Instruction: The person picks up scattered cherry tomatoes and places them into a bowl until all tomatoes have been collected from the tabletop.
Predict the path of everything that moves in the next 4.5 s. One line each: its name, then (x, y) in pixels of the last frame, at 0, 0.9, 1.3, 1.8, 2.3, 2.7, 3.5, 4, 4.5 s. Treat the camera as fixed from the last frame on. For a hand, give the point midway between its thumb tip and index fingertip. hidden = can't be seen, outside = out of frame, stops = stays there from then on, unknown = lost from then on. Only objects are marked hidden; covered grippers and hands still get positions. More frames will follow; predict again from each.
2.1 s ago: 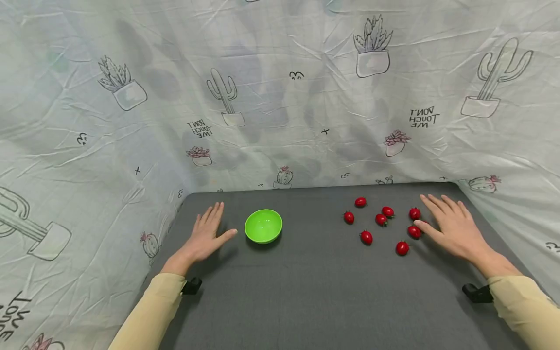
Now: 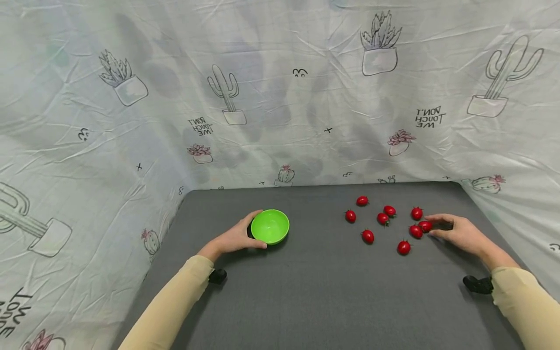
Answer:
red cherry tomato: (425, 227) (424, 227) (424, 227) (427, 217) (378, 204) (336, 201) (295, 208) (283, 221) (281, 231)
right hand: (426, 225) (425, 227) (423, 226) (426, 219) (378, 205) (336, 202) (292, 209) (280, 223) (277, 232)

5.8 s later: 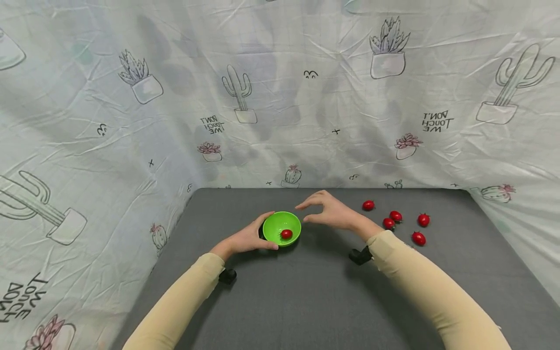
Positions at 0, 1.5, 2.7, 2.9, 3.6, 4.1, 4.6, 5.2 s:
red cherry tomato: (418, 238) (418, 238) (418, 237) (418, 236) (418, 233) (415, 223) (391, 210) (347, 201)
right hand: (298, 216) (418, 217) (419, 237) (418, 237) (417, 235) (414, 225) (390, 211) (347, 202)

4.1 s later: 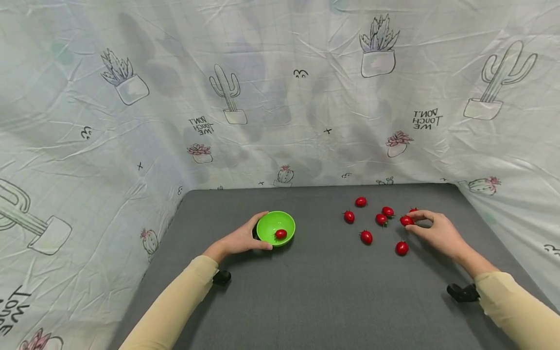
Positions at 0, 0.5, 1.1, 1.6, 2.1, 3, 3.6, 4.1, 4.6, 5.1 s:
red cherry tomato: (407, 221) (383, 209) (340, 201) (316, 202) (294, 207) (277, 220) (275, 224) (278, 229) stops
right hand: (406, 223) (383, 210) (340, 203) (314, 203) (292, 209) (274, 222) (272, 225) (277, 221) (301, 212) (333, 214)

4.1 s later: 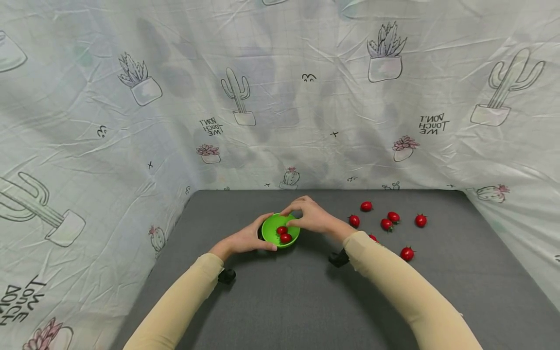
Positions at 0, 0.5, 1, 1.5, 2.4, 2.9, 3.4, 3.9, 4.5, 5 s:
right hand: (282, 220) (306, 212) (337, 215) (372, 216) (422, 208) (425, 211) (421, 214) (421, 217) stops

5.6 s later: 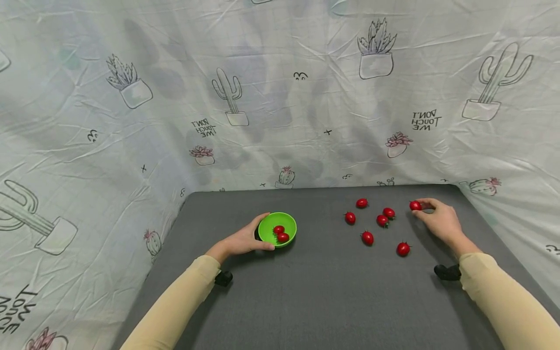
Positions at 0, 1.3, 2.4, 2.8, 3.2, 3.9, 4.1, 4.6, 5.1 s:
red cherry tomato: (416, 206) (357, 191) (291, 207) (280, 215) (274, 226) (274, 237) stops
right hand: (416, 206) (355, 192) (289, 208) (277, 217) (270, 229) (279, 218) (286, 212) (317, 204) (354, 205)

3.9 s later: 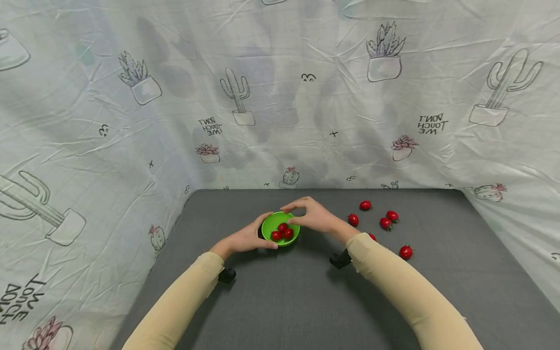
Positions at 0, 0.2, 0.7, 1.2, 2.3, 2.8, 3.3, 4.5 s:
right hand: (282, 217) (290, 211) (321, 204) (358, 206) (400, 224) (405, 240) (405, 246) (401, 252)

